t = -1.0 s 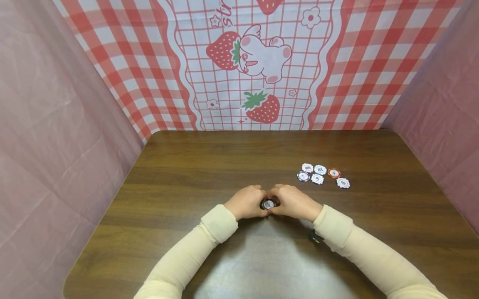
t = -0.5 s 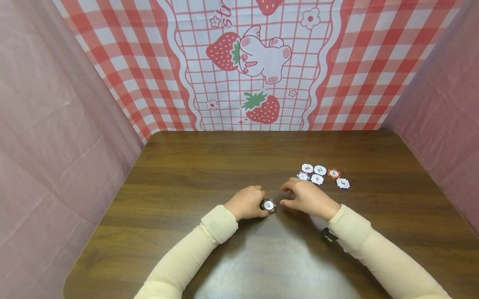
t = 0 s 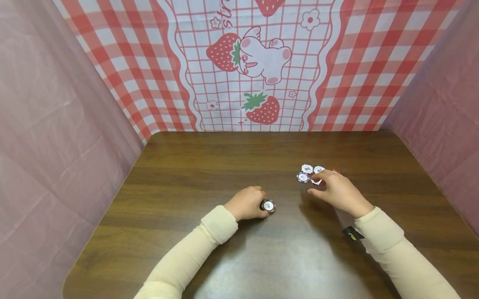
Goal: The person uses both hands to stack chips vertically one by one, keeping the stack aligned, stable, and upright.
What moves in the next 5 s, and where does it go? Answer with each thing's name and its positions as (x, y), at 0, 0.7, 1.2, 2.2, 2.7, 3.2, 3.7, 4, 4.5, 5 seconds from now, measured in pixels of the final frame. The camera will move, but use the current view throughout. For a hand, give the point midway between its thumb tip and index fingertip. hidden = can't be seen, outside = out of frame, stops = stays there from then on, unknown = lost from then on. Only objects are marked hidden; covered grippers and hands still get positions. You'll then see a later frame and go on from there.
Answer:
white poker chip marked 5: (342, 183) (342, 183) (343, 184) (342, 184) (340, 183) (324, 182) (301, 187) (287, 192) (274, 201) (269, 205)
right hand: (314, 186) (341, 182) (347, 185) (345, 188) (343, 188) (329, 186) (308, 189) (294, 193) (281, 202) (275, 207)

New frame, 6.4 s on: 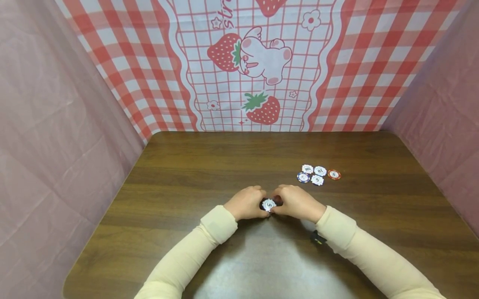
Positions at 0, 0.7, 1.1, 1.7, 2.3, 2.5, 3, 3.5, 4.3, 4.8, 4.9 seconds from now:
red-rimmed poker chip: (334, 174) (334, 174) (334, 174) (334, 174) (335, 174) (334, 176) (333, 175) (317, 173) (286, 190) (277, 199) (275, 200)
right hand: (277, 205) (307, 183) (329, 175) (338, 178) (336, 176) (335, 176) (335, 176) (321, 175) (289, 191) (280, 200) (279, 201)

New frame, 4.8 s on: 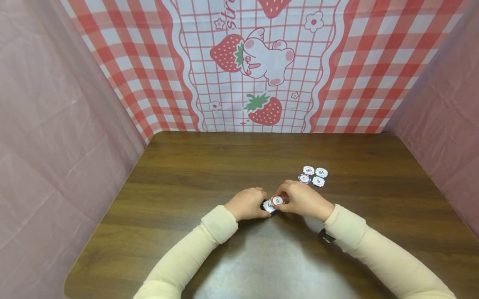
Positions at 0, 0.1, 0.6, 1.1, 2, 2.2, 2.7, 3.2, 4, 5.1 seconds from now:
right hand: (281, 201) (280, 201) (276, 203) (274, 205) (273, 204) (278, 200) (302, 185) (317, 181) (321, 183) (323, 186)

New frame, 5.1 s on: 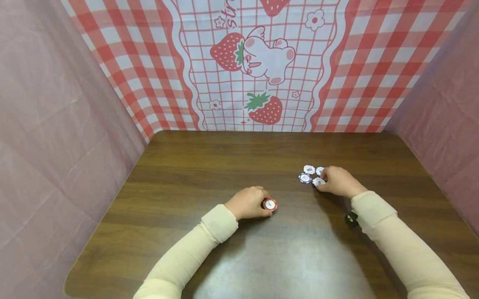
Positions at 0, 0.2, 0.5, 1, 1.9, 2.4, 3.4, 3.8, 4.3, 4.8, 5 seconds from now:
white poker chip marked 5: (319, 182) (316, 181) (305, 182) (286, 190) (271, 202) stops
right hand: (324, 185) (321, 183) (310, 183) (292, 190) (276, 203) (275, 204) (282, 196) (299, 181) (309, 180) stops

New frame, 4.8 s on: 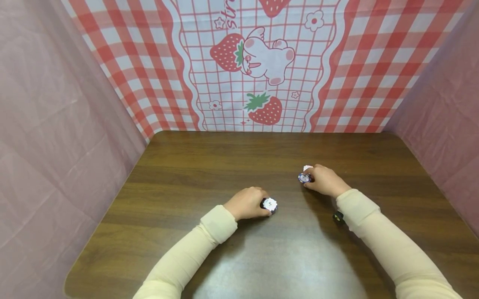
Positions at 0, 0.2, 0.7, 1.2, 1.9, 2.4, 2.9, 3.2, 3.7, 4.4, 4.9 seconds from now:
blue-rimmed poker chip: (305, 178) (304, 178) (304, 178) (304, 180) (302, 181) (291, 187) (280, 196) (276, 199) (271, 202) stops
right hand: (309, 181) (308, 180) (306, 177) (307, 180) (307, 181) (296, 187) (285, 196) (280, 200) (276, 203) stops

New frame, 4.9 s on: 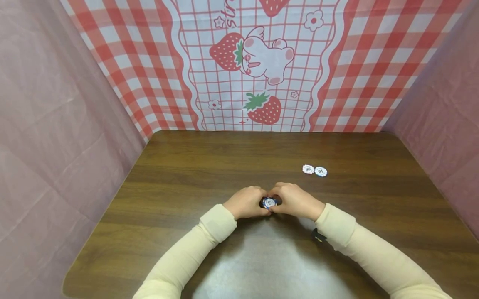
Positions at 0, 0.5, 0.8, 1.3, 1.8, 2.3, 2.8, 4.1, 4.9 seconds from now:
white poker chip marked 10: (320, 171) (320, 171) (320, 171) (320, 171) (321, 171) (321, 171) (322, 172) (286, 187) (273, 201)
right hand: (273, 202) (276, 198) (287, 186) (312, 174) (322, 174) (323, 173) (324, 175) (289, 189) (276, 201)

